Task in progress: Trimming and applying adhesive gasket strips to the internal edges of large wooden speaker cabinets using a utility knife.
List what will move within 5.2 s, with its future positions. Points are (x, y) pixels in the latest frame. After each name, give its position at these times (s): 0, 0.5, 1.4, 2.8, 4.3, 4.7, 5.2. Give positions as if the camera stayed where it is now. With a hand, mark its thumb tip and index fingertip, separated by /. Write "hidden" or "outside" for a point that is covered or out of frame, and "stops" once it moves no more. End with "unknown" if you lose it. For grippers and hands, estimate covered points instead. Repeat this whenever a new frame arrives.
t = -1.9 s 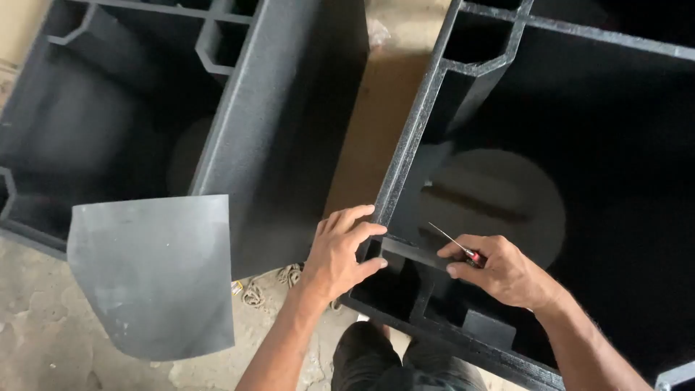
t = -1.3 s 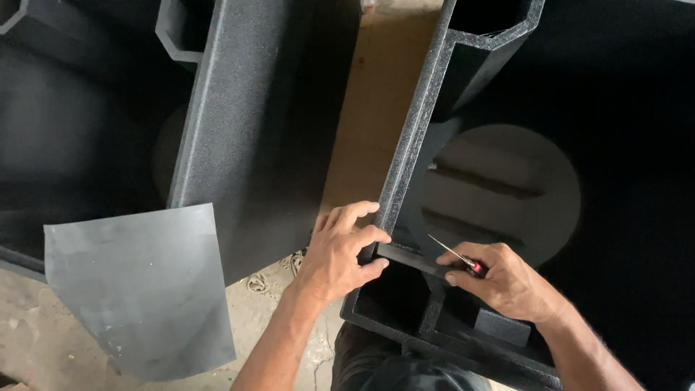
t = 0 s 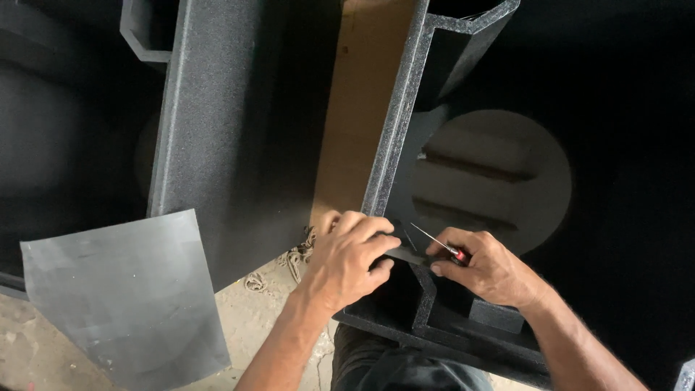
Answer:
red utility knife: (456, 253) (455, 253) (455, 253) (466, 236) (482, 201) (470, 205) (457, 216)
gray gasket strip: (415, 258) (416, 258) (416, 258) (455, 273) (425, 258) (428, 256) (436, 255)
left hand: (387, 260)/(393, 244) (393, 257)/(396, 246) (392, 255)/(389, 247) (502, 304)/(465, 271) (431, 284)/(422, 289) (442, 280)/(431, 284) (443, 283)/(438, 262)
right hand: (437, 270)/(431, 262) (440, 271)/(438, 263) (439, 271)/(439, 266) (472, 240)/(446, 227) (495, 198)/(467, 201) (478, 208)/(451, 209) (473, 214)/(443, 223)

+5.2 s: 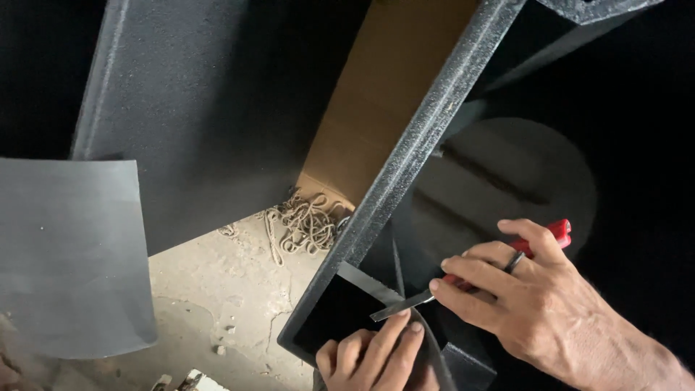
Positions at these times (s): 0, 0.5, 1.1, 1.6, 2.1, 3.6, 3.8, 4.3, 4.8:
red utility knife: (462, 281) (451, 277) (452, 282) (456, 284) (454, 286) (452, 283) (447, 282) (453, 289) (457, 291)
gray gasket strip: (418, 317) (404, 308) (401, 309) (392, 310) (392, 310) (401, 317) (402, 319) (394, 312) (393, 325)
left hand: (416, 353)/(418, 326) (418, 342)/(409, 323) (414, 343)/(408, 325) (396, 363)/outside (393, 368)/(386, 368) (390, 343)/(403, 343) (412, 355)/(403, 348) (399, 357)/(394, 339) (402, 378)/(396, 350)
right hand: (483, 284)/(441, 286) (466, 283)/(431, 283) (465, 287)/(433, 284) (466, 286)/(435, 285) (460, 293)/(433, 287) (442, 287)/(432, 286) (442, 307)/(427, 287) (468, 287)/(432, 289) (459, 291)/(432, 292)

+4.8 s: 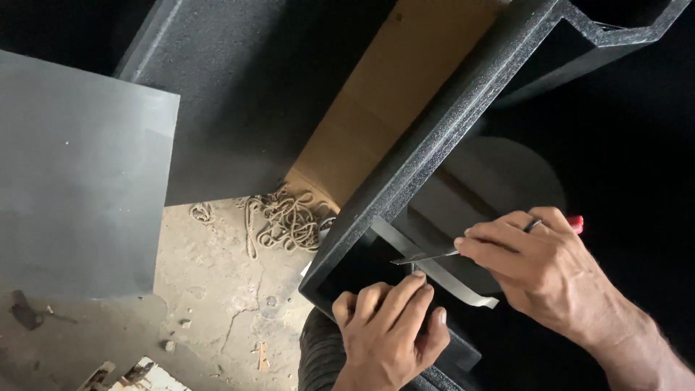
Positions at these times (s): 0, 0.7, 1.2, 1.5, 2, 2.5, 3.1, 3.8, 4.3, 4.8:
red utility knife: (483, 247) (483, 248) (474, 251) (480, 250) (525, 248) (513, 295) outside outside (541, 330) (507, 291)
gray gasket strip: (431, 267) (429, 269) (429, 269) (432, 269) (436, 275) (508, 314) (402, 371) (425, 335) (500, 285) (467, 258)
left hand: (442, 307)/(429, 292) (443, 309)/(427, 296) (444, 306)/(426, 293) (445, 302)/(425, 293) (446, 307)/(420, 307) (395, 303)/(407, 298) (387, 352)/(374, 346) (429, 294)/(444, 233) (396, 365)/(410, 341) (388, 329)/(393, 306)
right hand: (484, 248)/(461, 247) (481, 253)/(462, 249) (478, 248)/(455, 252) (485, 244)/(463, 248) (519, 261)/(515, 231) (487, 308)/(487, 311) (396, 385)/(407, 388) (412, 379)/(418, 375) (488, 294)/(510, 297) (469, 275)/(493, 264)

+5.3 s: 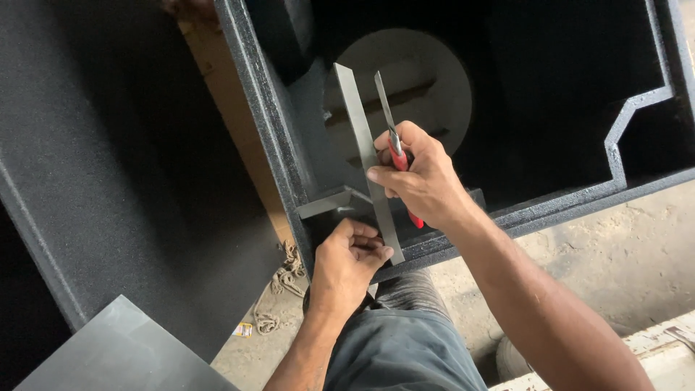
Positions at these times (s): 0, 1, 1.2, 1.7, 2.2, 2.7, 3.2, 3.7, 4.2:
red utility knife: (397, 154) (374, 150) (371, 147) (377, 146) (386, 152) (379, 148) (383, 145) (382, 141) (372, 148)
gray gasket strip: (369, 163) (359, 163) (359, 160) (363, 161) (359, 166) (356, 159) (364, 156) (367, 153) (360, 158)
left hand: (388, 253)/(376, 237) (388, 252)/(380, 242) (388, 252)/(387, 238) (402, 256)/(386, 243) (400, 257)/(385, 245) (390, 257)/(374, 243) (391, 259)/(378, 250) (401, 255)/(388, 252) (397, 242)/(385, 243)
right hand: (374, 173)/(375, 153) (368, 170)/(377, 144) (368, 169)/(377, 143) (375, 169)/(380, 145) (382, 178)/(384, 146) (380, 175)/(381, 144) (379, 170)/(384, 142) (379, 166)/(384, 138) (367, 170)/(372, 145)

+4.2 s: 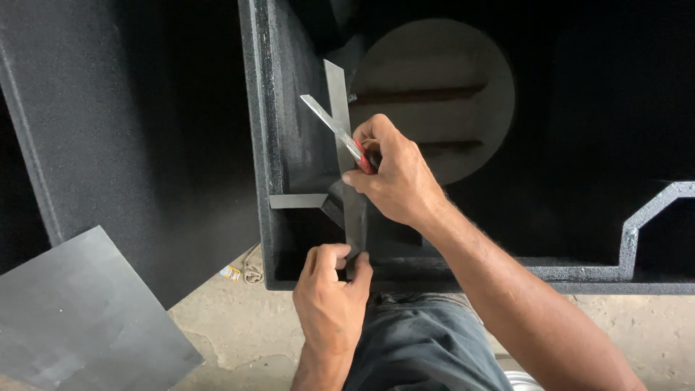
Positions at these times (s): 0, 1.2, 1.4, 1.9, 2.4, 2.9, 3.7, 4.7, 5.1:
red utility knife: (361, 156) (432, 212) (420, 211) (416, 211) (418, 211) (441, 208) (399, 244) (379, 309) (375, 304)
gray gasket strip: (347, 163) (354, 183) (356, 179) (357, 170) (356, 168) (353, 169) (285, 216) (298, 193) (297, 195)
left hand: (363, 257)/(347, 256) (358, 205)/(350, 126) (353, 198)/(348, 129) (352, 196)/(345, 132) (351, 195)/(345, 132) (351, 194)/(342, 131) (326, 237)/(330, 230) (333, 218)/(326, 211) (332, 217)/(326, 208)
right hand: (349, 178)/(360, 154) (423, 215)/(415, 215) (409, 215)/(402, 217) (409, 215)/(400, 215) (412, 217)/(402, 214) (437, 211)/(428, 213) (371, 252)/(373, 248) (380, 314)/(365, 261) (375, 303)/(362, 245)

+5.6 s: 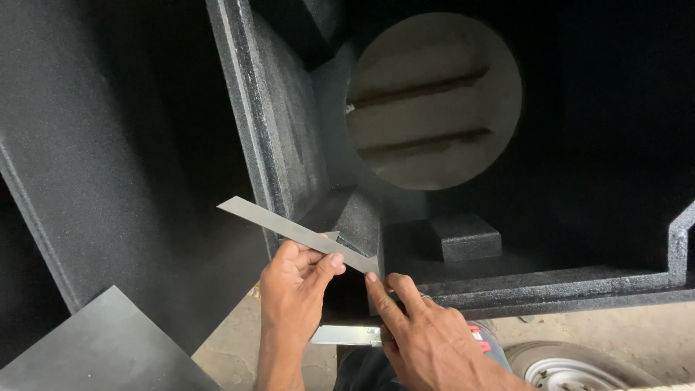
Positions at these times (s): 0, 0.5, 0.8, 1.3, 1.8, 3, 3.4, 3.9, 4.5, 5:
red utility knife: (391, 337) (394, 340) (393, 339) (391, 337) (389, 335) (394, 337) (384, 293) (381, 291) (388, 300) (508, 309)
gray gasket strip: (299, 234) (305, 221) (306, 224) (304, 222) (305, 222) (316, 232) (315, 231) (317, 232) (307, 226) (305, 219)
left hand: (339, 256)/(332, 244) (341, 251)/(331, 242) (339, 253)/(331, 244) (341, 251)/(333, 245) (339, 251)/(328, 245) (328, 239)/(319, 256) (327, 240)/(318, 255) (324, 239)/(317, 256) (328, 244)/(310, 257) (337, 260)/(327, 239)
right hand: (388, 333)/(371, 276) (386, 331)/(371, 279) (390, 328)/(371, 277) (387, 334)/(373, 273) (384, 329)/(372, 270) (384, 336)/(375, 271) (380, 283)/(376, 260) (378, 284)/(375, 260) (389, 290)/(379, 262) (510, 322)/(492, 286)

